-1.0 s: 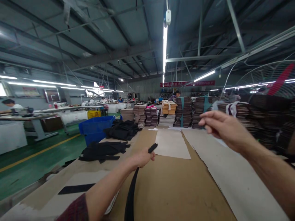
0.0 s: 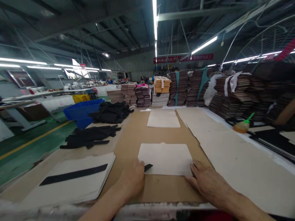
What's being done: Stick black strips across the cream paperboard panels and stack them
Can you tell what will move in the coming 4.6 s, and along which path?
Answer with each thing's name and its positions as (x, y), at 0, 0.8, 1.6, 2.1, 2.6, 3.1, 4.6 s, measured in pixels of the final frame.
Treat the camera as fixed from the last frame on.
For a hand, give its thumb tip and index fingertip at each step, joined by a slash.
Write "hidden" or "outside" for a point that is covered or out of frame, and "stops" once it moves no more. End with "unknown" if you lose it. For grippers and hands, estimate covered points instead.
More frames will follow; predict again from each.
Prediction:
bunch of black strips: (147, 168) (146, 212) outside (123, 204) (128, 178) (131, 176) (132, 177)
cream paperboard panel: (165, 159) (170, 185) stops
black strip: hidden hidden outside (169, 207) (165, 180) stops
left hand: (137, 176)/(144, 167) outside outside outside (141, 182)/(138, 180) (143, 178)/(139, 176) (142, 178)/(140, 174)
right hand: (187, 176)/(190, 170) outside/(174, 220) unknown

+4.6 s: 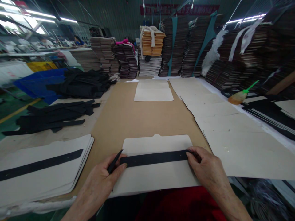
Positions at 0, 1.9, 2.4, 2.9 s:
bunch of black strips: (114, 162) (125, 159) (125, 158) (129, 158)
black strip: (156, 158) (161, 158) stops

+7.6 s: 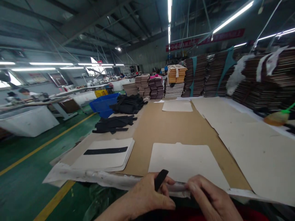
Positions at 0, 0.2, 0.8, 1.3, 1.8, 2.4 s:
bunch of black strips: (160, 179) (164, 180) (169, 182) (165, 183) (145, 159) (148, 154)
black strip: hidden hidden hidden (180, 192) (181, 165) (179, 158)
left hand: (174, 212)/(173, 187) (181, 210)/(176, 195) (186, 209)/(180, 194) (179, 210)/(172, 195) (157, 165)/(156, 166) (156, 155)/(154, 153)

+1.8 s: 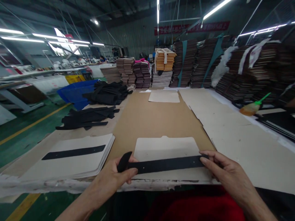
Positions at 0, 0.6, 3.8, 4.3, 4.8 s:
bunch of black strips: (124, 162) (130, 153) (137, 155) (139, 155) (148, 161)
black strip: (167, 164) (165, 154) (168, 155) stops
left hand: (138, 169)/(138, 168) (139, 154)/(137, 150) (139, 155)/(142, 152) (139, 155)/(143, 151) (137, 166)/(149, 158)
right hand: (202, 160)/(200, 155) (193, 151)/(193, 150) unknown

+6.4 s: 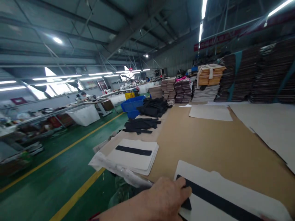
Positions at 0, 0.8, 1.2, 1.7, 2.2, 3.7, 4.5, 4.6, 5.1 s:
bunch of black strips: (186, 203) (123, 140) (105, 145) (155, 124) (193, 113) (209, 205) (224, 211) (224, 210) outside
cream paperboard panel: (221, 195) (153, 141) (130, 155) (132, 152) stops
cream paperboard panel: (210, 112) (210, 112) (210, 112) (210, 112) (207, 111) (229, 188) stops
black strip: (217, 200) (154, 137) (132, 151) hidden hidden (134, 148) stops
left hand: outside/(190, 193) (118, 140)/(128, 137) (107, 150)/(112, 143) (180, 110)/(175, 114) (194, 118)/(192, 116) outside/(210, 181) outside outside outside

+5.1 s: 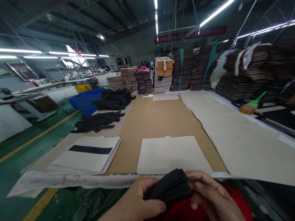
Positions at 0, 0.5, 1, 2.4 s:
bunch of black strips: (167, 186) (159, 182) (138, 148) (143, 147)
black strip: hidden (182, 187) (168, 155) (169, 152)
left hand: (163, 206)/(165, 200) (158, 204)/(162, 194) (143, 157)/(142, 156) (146, 152)/(144, 152)
right hand: (194, 180)/(185, 180) (202, 176)/(197, 182) (196, 150)/(197, 147) (194, 147)/(194, 147)

